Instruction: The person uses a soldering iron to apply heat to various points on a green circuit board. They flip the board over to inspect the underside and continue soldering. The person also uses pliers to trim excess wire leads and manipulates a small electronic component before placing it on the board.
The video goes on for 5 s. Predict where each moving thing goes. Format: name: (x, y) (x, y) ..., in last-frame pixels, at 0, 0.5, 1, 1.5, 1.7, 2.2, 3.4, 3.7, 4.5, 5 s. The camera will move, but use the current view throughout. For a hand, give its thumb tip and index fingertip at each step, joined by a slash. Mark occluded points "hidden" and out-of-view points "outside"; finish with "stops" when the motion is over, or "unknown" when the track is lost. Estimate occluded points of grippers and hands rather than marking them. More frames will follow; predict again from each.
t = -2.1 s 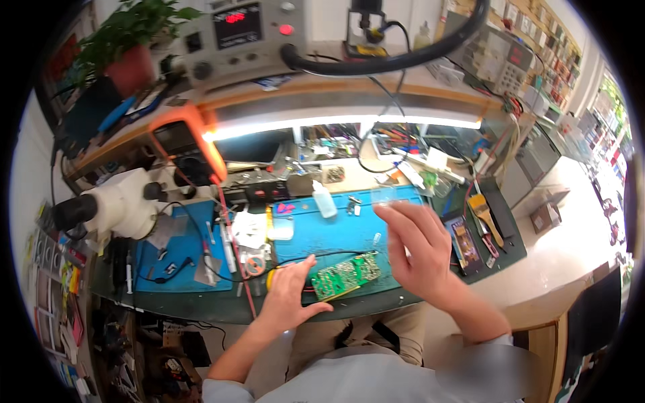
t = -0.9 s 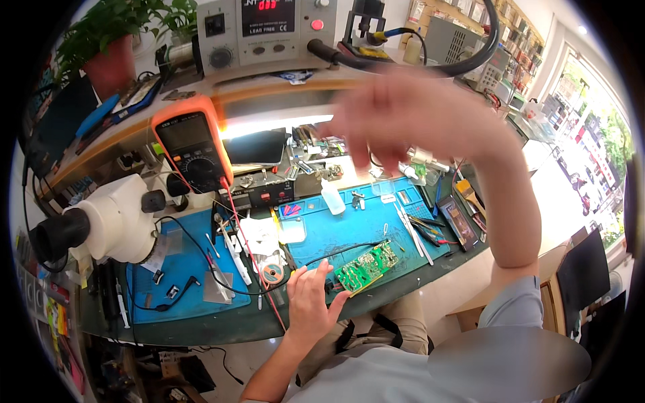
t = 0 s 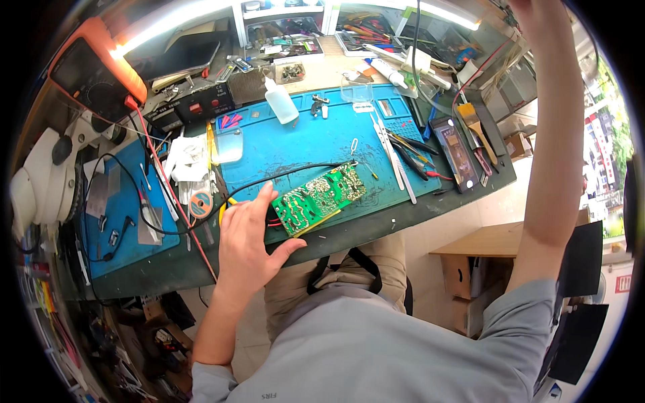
green circuit board: (319, 199) (324, 214) (321, 212) (320, 206) (321, 207) (322, 209) (321, 200) (328, 217) (333, 237) (331, 235)
yellow and blue soldering iron: (398, 73) (405, 182) (384, 186) (382, 183) (387, 180) (386, 181) (392, 185) (400, 197) (405, 228) (406, 233)
left hand: (301, 243)/(267, 182) (300, 253)/(284, 210) (300, 257)/(278, 204) (285, 246)/(276, 198) (286, 248)/(277, 200) (291, 245)/(280, 200) (280, 227)/(274, 201) (291, 253)/(292, 237) (294, 285)/(304, 276) (291, 284)/(299, 275)

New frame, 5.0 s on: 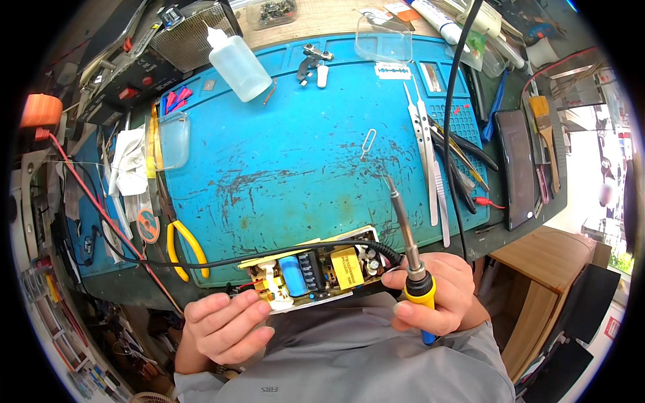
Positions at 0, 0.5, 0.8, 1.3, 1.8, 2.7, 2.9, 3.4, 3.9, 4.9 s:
green circuit board: (314, 272) (299, 241) (296, 230) (298, 202) (302, 210) (305, 215) (305, 215) (305, 216) (306, 216) (311, 239)
yellow and blue soldering iron: (419, 288) (432, 232) (420, 220) (448, 224) (432, 270) (429, 290) (429, 289) (427, 290) (428, 290) (425, 250)
left hand: (259, 325)/(267, 323) (223, 260)/(222, 241) (216, 232)/(218, 206) (258, 253)/(232, 199) (263, 254)/(236, 203) (266, 259)/(238, 206) unknown
right hand: (378, 309)/(380, 305) (411, 302)/(406, 237) (384, 270)/(390, 211) (433, 296)/(459, 164) (420, 311)/(435, 241) (460, 316)/(429, 272) (459, 318)/(430, 271) (459, 319)/(430, 271) (461, 319)/(429, 271) (392, 294)/(421, 223)

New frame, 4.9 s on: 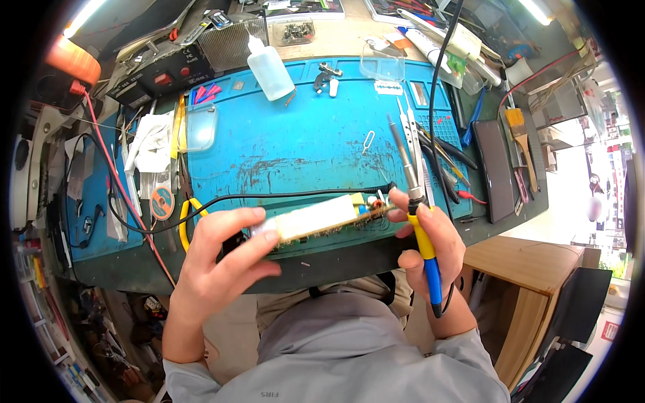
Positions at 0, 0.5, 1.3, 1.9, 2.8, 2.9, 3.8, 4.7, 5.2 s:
green circuit board: (321, 217) (328, 254) (329, 265) (330, 265) (324, 225) (323, 219) (312, 192) (316, 197) (317, 197)
yellow and blue soldering iron: (418, 224) (424, 248) (420, 265) (416, 269) (421, 237) (419, 233) (426, 258) (409, 269) (407, 268)
left hand: (273, 268)/(273, 236) (274, 304)/(289, 305) (281, 327)/(293, 322) (278, 329)/(295, 324) (253, 256)/(250, 234) (250, 245)/(248, 224) (280, 239)/(261, 166) stops
right hand: (392, 266)/(413, 201) (409, 302)/(423, 244) (398, 313)/(403, 271) (396, 316)/(396, 278) (381, 283)/(404, 239) (378, 274)/(403, 229) (429, 271)/(425, 238) (424, 292)/(410, 254) (414, 287)/(406, 254)

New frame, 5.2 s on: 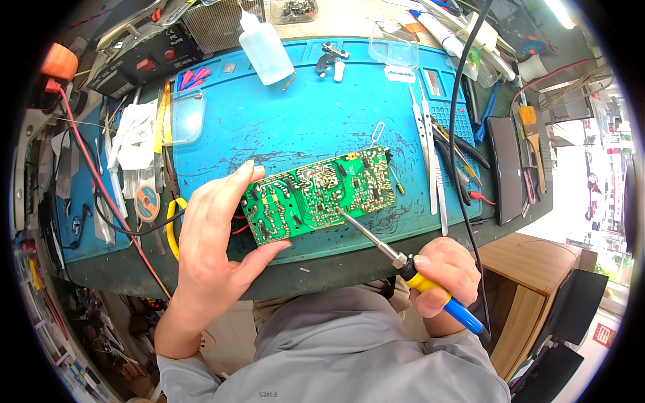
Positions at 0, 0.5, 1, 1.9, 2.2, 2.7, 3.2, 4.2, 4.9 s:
green circuit board: (319, 195) (317, 194) (316, 195) (318, 197) (317, 197) (317, 196) (316, 198) (322, 208) (322, 208)
left hand: (277, 241)/(253, 165) (277, 239)/(250, 161) (278, 240)/(250, 162) (279, 242)/(249, 162) (277, 242)/(248, 163) (276, 243)/(247, 162) (274, 244)/(245, 165) (267, 272)/(227, 227) (129, 253)/(115, 243)

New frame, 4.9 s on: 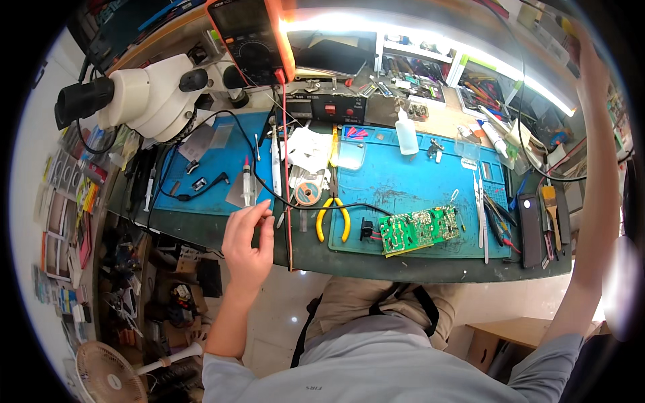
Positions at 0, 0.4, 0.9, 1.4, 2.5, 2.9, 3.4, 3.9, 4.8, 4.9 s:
yellow and blue soldering iron: hidden (577, 189) (542, 247) (498, 266) (474, 280) (471, 279) stops
small orange spool of desoldering wick: (306, 191) (311, 193) (284, 158) (345, 225) hidden hidden hidden hidden hidden hidden
left hand: (269, 219)/(269, 204) (308, 201)/(315, 178) (295, 154)/(294, 142) (362, 227)/(364, 217) (398, 244)/(410, 236) stops

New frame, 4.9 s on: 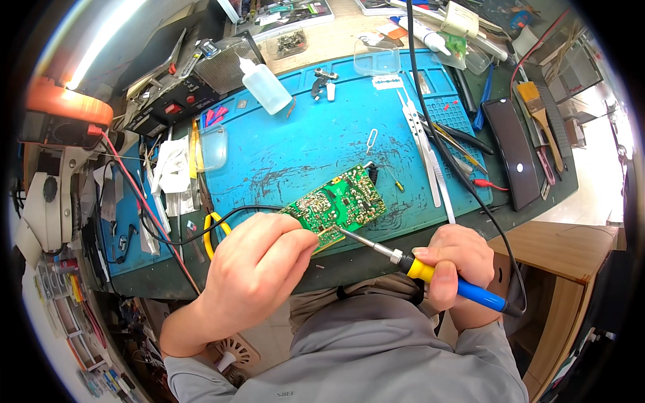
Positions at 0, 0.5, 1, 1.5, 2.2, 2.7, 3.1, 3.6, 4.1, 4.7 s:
yellow and blue soldering iron: (417, 269) (422, 271) (419, 270) (419, 270) (420, 266) (423, 261) (421, 259) (421, 259) (437, 252) (583, 85)
right hand: (431, 261)/(419, 254) (435, 267)/(421, 254) (432, 266)/(419, 254) (431, 265)/(418, 254) (432, 258)/(421, 251) (435, 253)/(423, 246) (433, 249)/(421, 244) (433, 249)/(420, 244) (454, 249)/(434, 236) (612, 120)/(582, 65)

